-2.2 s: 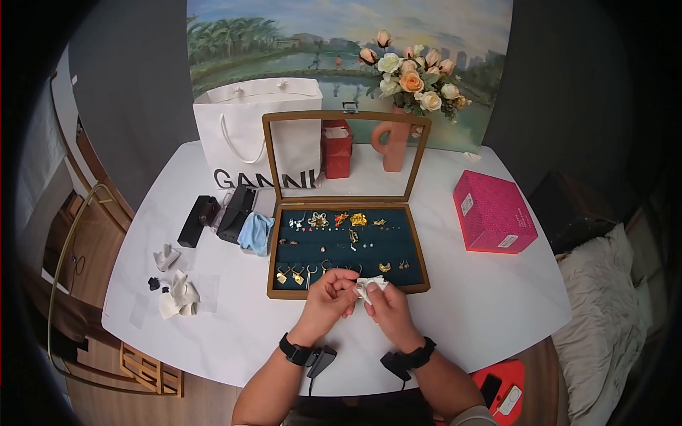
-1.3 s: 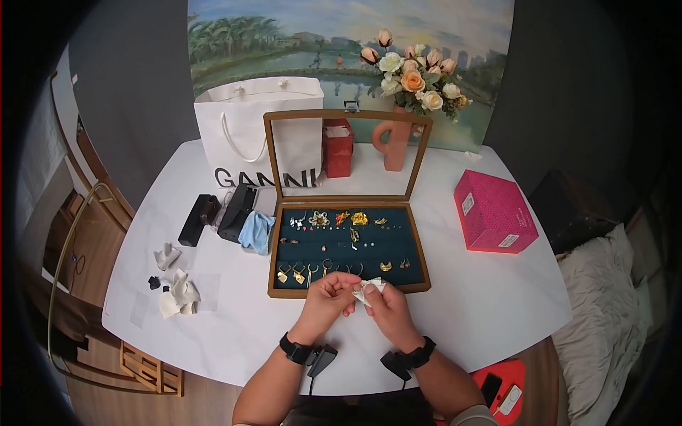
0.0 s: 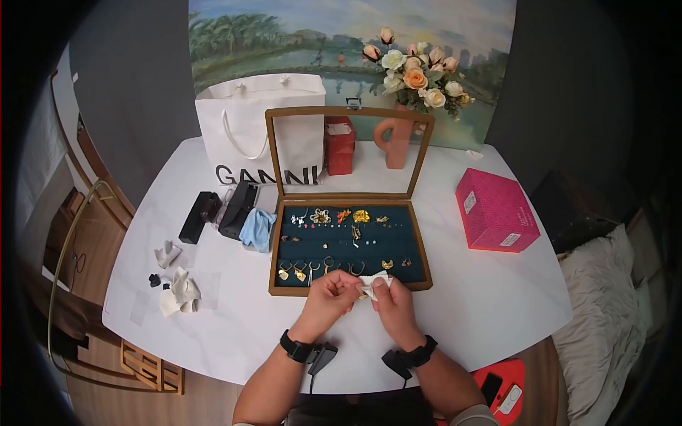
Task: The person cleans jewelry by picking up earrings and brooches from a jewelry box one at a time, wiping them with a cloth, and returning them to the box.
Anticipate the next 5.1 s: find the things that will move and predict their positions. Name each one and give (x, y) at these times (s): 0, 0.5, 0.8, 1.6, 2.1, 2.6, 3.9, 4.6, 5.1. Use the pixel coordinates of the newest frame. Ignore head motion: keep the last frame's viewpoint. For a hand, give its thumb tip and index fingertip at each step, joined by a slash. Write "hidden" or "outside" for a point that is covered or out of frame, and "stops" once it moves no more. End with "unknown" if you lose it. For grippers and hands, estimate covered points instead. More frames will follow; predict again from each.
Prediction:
right hand: (377, 281)/(371, 291) (379, 278)/(373, 291) (375, 281)/(368, 292) (366, 287)/(356, 293) (378, 280)/(371, 294) stops

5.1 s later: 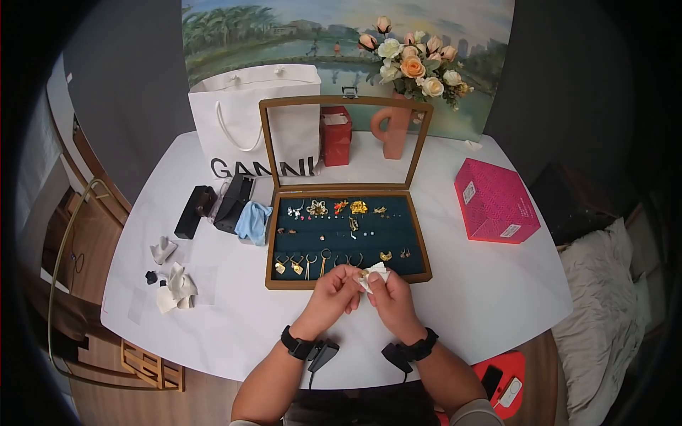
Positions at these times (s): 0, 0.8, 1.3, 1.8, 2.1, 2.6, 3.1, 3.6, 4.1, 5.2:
white cleaning cloth: (373, 276) (371, 277) (382, 266) (432, 247) (430, 246) (429, 246) (428, 246) (426, 247) (391, 262) (377, 275)
gold crescent earring: (363, 275) (363, 280) (362, 283) (351, 251) (375, 248) hidden hidden hidden hidden (371, 256)
gold crescent earring: (386, 256) (386, 256) (386, 256) (386, 256) (386, 256) (386, 256) (386, 256) (387, 251) (356, 263) (355, 284)
left hand: (358, 275)/(363, 280) (361, 280)/(366, 280) (360, 279)/(364, 282) (351, 245)/(349, 246) (375, 249)/(371, 247) (384, 255)/(381, 251) (382, 267)/(379, 262) (395, 258)/(393, 252) (358, 266)/(359, 264) (353, 279)/(355, 285)
right hand: (372, 276)/(367, 284) (371, 276)/(365, 288) (386, 266)/(378, 276) (436, 247)/(423, 247) (438, 247)/(426, 250) (436, 246)/(423, 252) (435, 246)/(424, 254) (434, 246)/(423, 254) (404, 262)/(389, 274) (381, 272)/(374, 277)

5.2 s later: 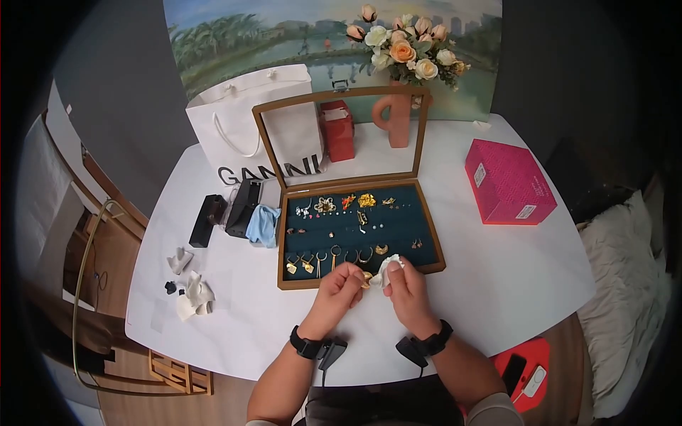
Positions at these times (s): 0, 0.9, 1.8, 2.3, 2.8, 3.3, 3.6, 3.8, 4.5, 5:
white cleaning cloth: (386, 269) (374, 282) (368, 266) (364, 273) (364, 276) (371, 274) (371, 277) (377, 265) (367, 286) (372, 285)
right hand: (388, 266)/(383, 272) (379, 275)/(367, 272) (389, 272)/(378, 263) (370, 281)/(371, 274) (367, 280)/(369, 279) (373, 275)/(373, 285) (371, 275)/(370, 286) (379, 268)/(377, 278) (372, 276)/(375, 291) (377, 271)/(379, 284)

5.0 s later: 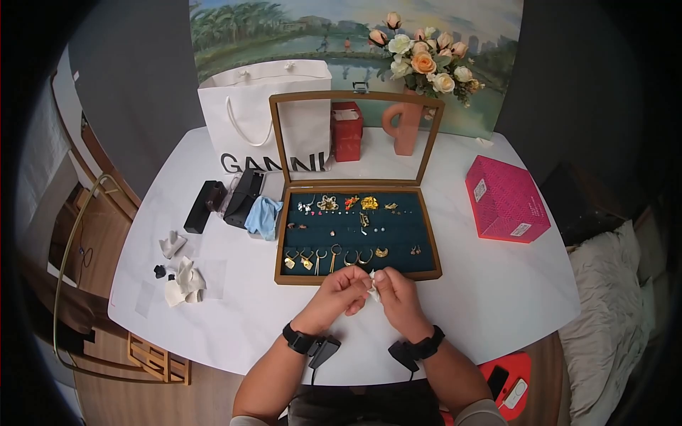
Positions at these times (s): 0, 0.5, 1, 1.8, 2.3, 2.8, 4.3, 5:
left hand: (368, 284)/(366, 288) (365, 277)/(370, 281) (365, 279)/(370, 282) (366, 277)/(370, 274) (365, 276)/(369, 270) (363, 273)/(364, 270) (370, 279)/(367, 270) (365, 276)/(365, 278)

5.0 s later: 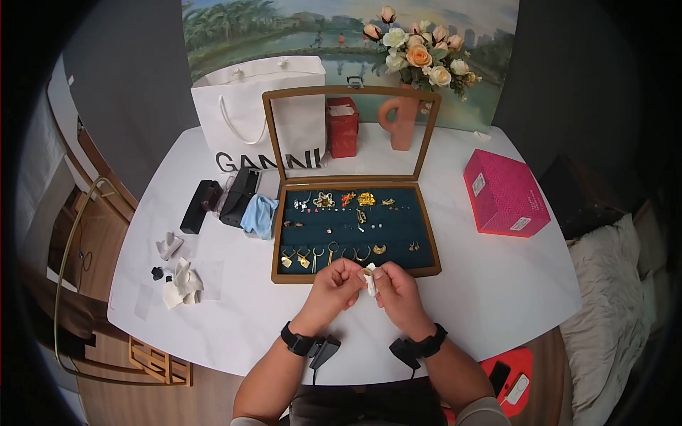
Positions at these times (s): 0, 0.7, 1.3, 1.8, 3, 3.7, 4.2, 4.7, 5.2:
white cleaning cloth: (370, 280) (372, 283) (371, 286) (372, 279) (385, 261) (369, 278) (367, 280) (369, 276) (373, 273)
gold crescent earring: (365, 274) hidden hidden hidden (368, 277) (367, 287) (365, 284) (367, 283) (372, 284)
left hand: (362, 273)/(362, 276) (366, 278)/(367, 278) (369, 281)/(375, 267) (365, 276)/(364, 273) stops
right hand: (377, 271)/(375, 284) (376, 273)/(376, 283) (376, 271)/(371, 282) (378, 269)/(378, 280) (388, 262)/(386, 278) (376, 271)/(375, 286) stops

